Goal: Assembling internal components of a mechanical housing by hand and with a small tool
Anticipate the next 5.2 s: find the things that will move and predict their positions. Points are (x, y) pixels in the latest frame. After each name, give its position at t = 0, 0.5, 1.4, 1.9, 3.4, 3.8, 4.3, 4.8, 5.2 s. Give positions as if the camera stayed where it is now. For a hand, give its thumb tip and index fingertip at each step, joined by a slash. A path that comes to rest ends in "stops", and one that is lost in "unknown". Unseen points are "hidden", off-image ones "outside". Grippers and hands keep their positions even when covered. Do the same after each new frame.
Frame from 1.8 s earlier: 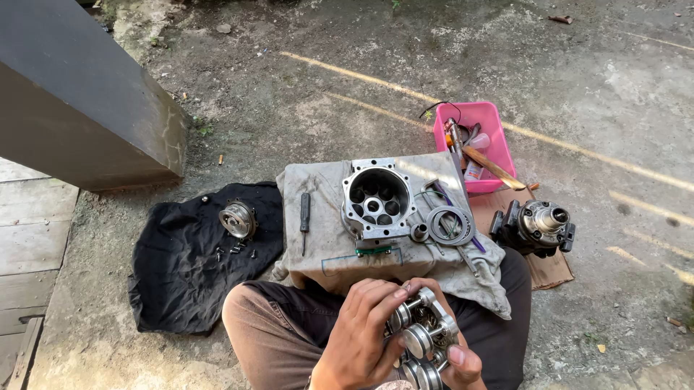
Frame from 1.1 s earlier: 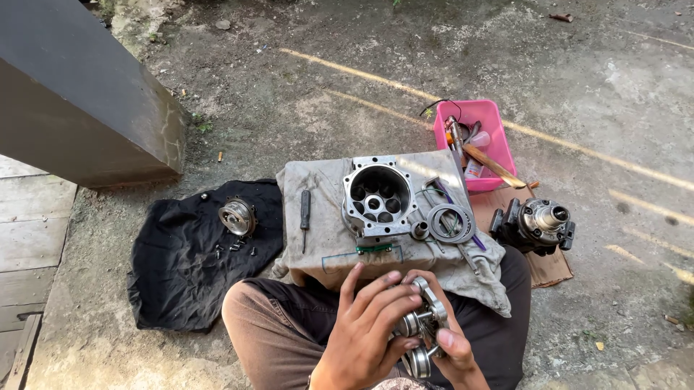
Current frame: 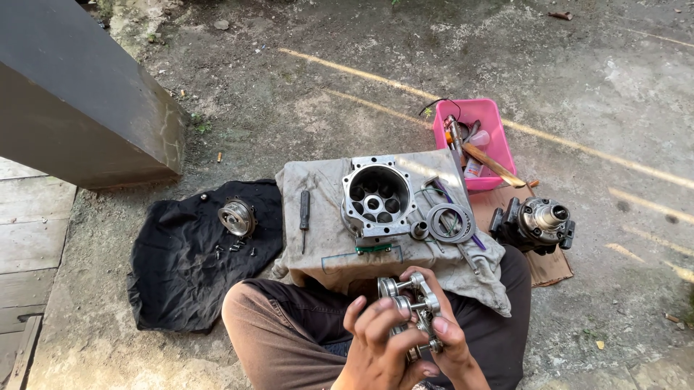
piston and wobble plate assembly: (412, 311) (406, 212) (373, 185) stops
left hand: (440, 368)/(427, 329) (372, 294)/(351, 258) (368, 235)/(341, 197) (388, 233)/(351, 185) (373, 220)/(352, 166) (355, 203)/(361, 171) (355, 204)/(363, 174) (356, 205)/(360, 176) (368, 220)/(361, 174)
right hand: (438, 326)/(403, 275) (400, 234)/(405, 181) (371, 206)/(368, 161) (367, 205)/(369, 161) (362, 202)/(373, 159) stops

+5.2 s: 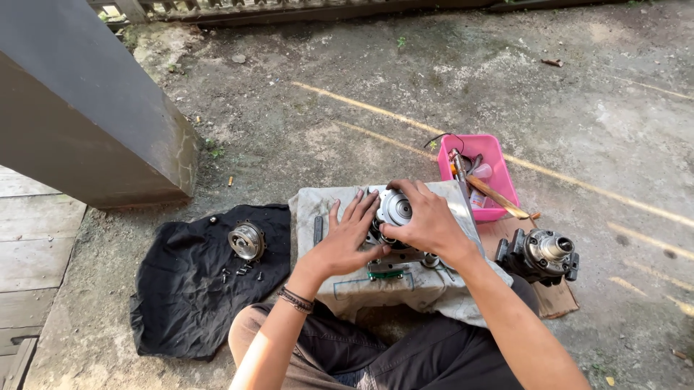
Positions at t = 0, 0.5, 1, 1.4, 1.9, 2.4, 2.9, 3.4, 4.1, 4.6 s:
piston and wobble plate assembly: (394, 211) (395, 211) (402, 214) (404, 216) (402, 216) (409, 217) (406, 217) (402, 218) (386, 225) (385, 228)
left hand: (389, 246)/(380, 201) (386, 246)/(379, 205) (410, 253)/(394, 185) (411, 252)/(396, 189) (411, 251)/(392, 190) (406, 252)/(401, 191) (407, 251)/(400, 191) (404, 251)/(391, 193) (396, 263)/(363, 194) (392, 263)/(363, 198)
right hand: (382, 226)/(390, 189) (384, 230)/(389, 187) (441, 205)/(428, 178) (427, 227)/(422, 219) (423, 228)/(423, 229) (430, 237)/(420, 191) (424, 236)/(416, 194) (427, 243)/(410, 203) (395, 246)/(390, 209) (403, 243)/(386, 211)

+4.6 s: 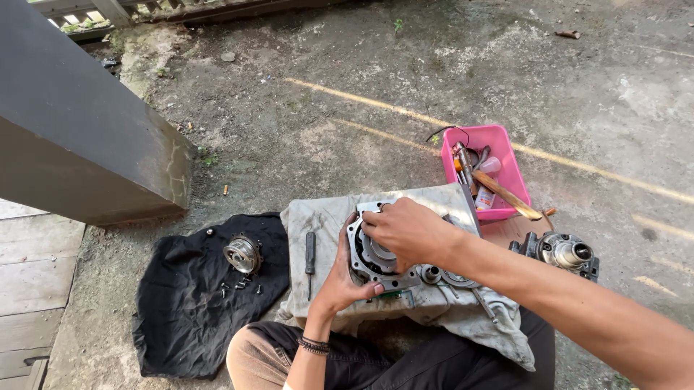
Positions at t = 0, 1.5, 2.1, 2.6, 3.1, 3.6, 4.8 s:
piston and wobble plate assembly: (378, 246) (378, 245) (380, 266) (385, 279) (381, 273) (380, 274) (370, 250)
aluminium compressor housing: (381, 249) (378, 250) (380, 270) (383, 276) (380, 270) (380, 267) (368, 250)
left hand: (383, 292)/(353, 215) (371, 290)/(351, 226) (354, 273)/(349, 241) (361, 279)/(353, 245) (360, 273)/(357, 241) (356, 282)/(354, 241) (343, 252)/(341, 226)
right hand: (399, 262)/(378, 227) (396, 257)/(376, 215) (398, 267)/(400, 235) (408, 270)/(412, 247) (405, 265)/(411, 243) (404, 277)/(407, 246) (464, 277)/(462, 265)

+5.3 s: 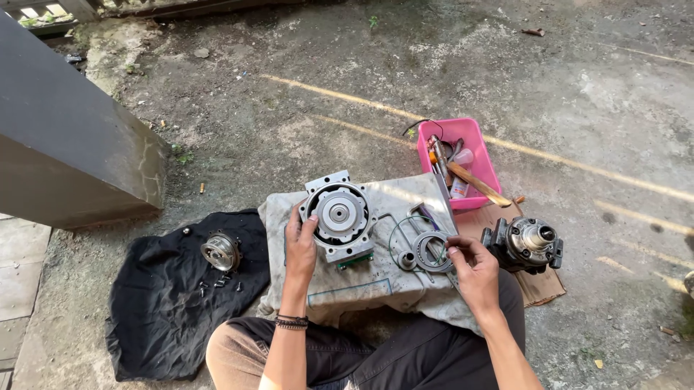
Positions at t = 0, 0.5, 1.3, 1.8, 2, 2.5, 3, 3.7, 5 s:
piston and wobble plate assembly: (339, 213) (344, 204) stops
hex key set in yellow holder: (433, 158) (433, 158) (433, 158) (433, 158) (433, 158) (433, 158) (433, 158) (432, 153) (453, 150)
left hand: (317, 218)/(317, 198) (322, 208)/(321, 192) (306, 190)/(311, 183) (366, 243)/(364, 238) (409, 279)/(401, 282) (419, 269)/(417, 267) (414, 279)/(412, 273) (403, 279)/(402, 277) (442, 221)/(433, 199)
right hand: (450, 250)/(448, 241) (453, 251)/(451, 241) (453, 256)/(451, 244) (496, 235)/(492, 251) (481, 213)/(479, 212) (443, 189)/(442, 178) (432, 194)/(444, 191) (441, 197)/(445, 192) (475, 216)/(460, 209)

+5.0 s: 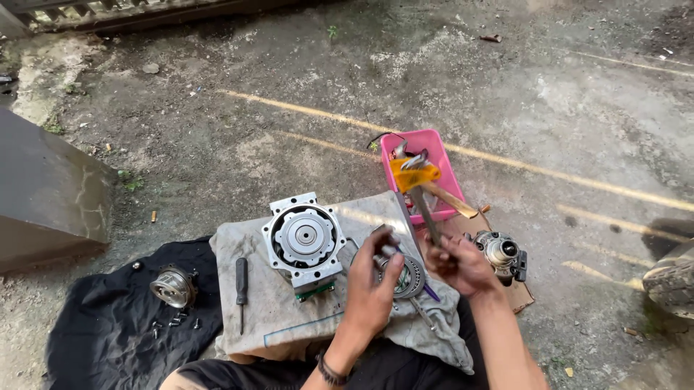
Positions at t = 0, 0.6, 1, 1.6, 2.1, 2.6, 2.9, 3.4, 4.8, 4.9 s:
hex key set in yellow holder: (414, 177) (398, 230) (403, 238) (413, 238) (411, 237) (408, 236) (408, 236) (400, 245) (400, 257) (400, 255)
left hand: (403, 257)/(394, 230) (401, 248)/(406, 235) (406, 254)/(405, 240) (404, 262)/(413, 240) (399, 259)/(411, 238) (405, 259)/(410, 238) (411, 259)/(413, 241) (410, 260)/(384, 225) (415, 258)/(398, 256) (414, 259)/(398, 256)
right hand: (442, 240)/(427, 232) (450, 239)/(443, 222) (424, 241)/(428, 223) (437, 230)/(430, 216) (436, 240)/(429, 225) (431, 243)/(434, 222) (435, 236)/(439, 225) (422, 243)/(424, 229) stops

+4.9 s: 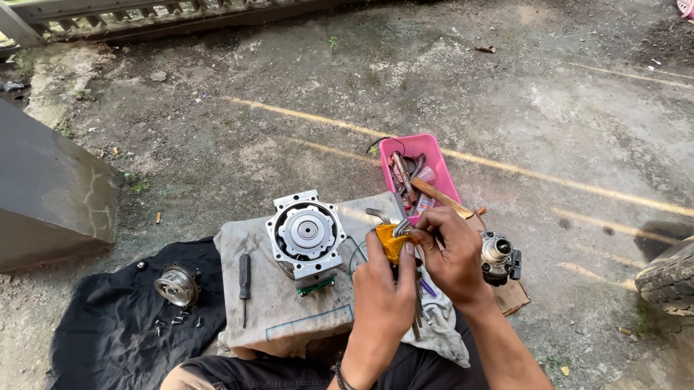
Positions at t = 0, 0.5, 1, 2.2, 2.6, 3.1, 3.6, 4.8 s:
hex key set in yellow holder: (395, 241) (393, 244) (395, 228) (424, 233) (441, 232) (428, 254) (426, 255) (436, 180)
thin metal hex key: hidden hidden hidden (434, 218) (456, 194) (543, 163) hidden hidden
left hand: (408, 251)/(393, 248) (408, 255)/(392, 246) (407, 239)/(387, 233) (427, 247)/(430, 239) (440, 240)/(438, 241) (428, 257)/(436, 260) (439, 263)/(439, 253) (422, 225)/(392, 194)
right hand: (413, 233)/(419, 226) (413, 238)/(411, 228) (410, 218)/(415, 217) (444, 195)/(448, 193) (467, 160)/(473, 161) (558, 130)/(553, 132) (435, 236)/(419, 222) (437, 230)/(449, 244)

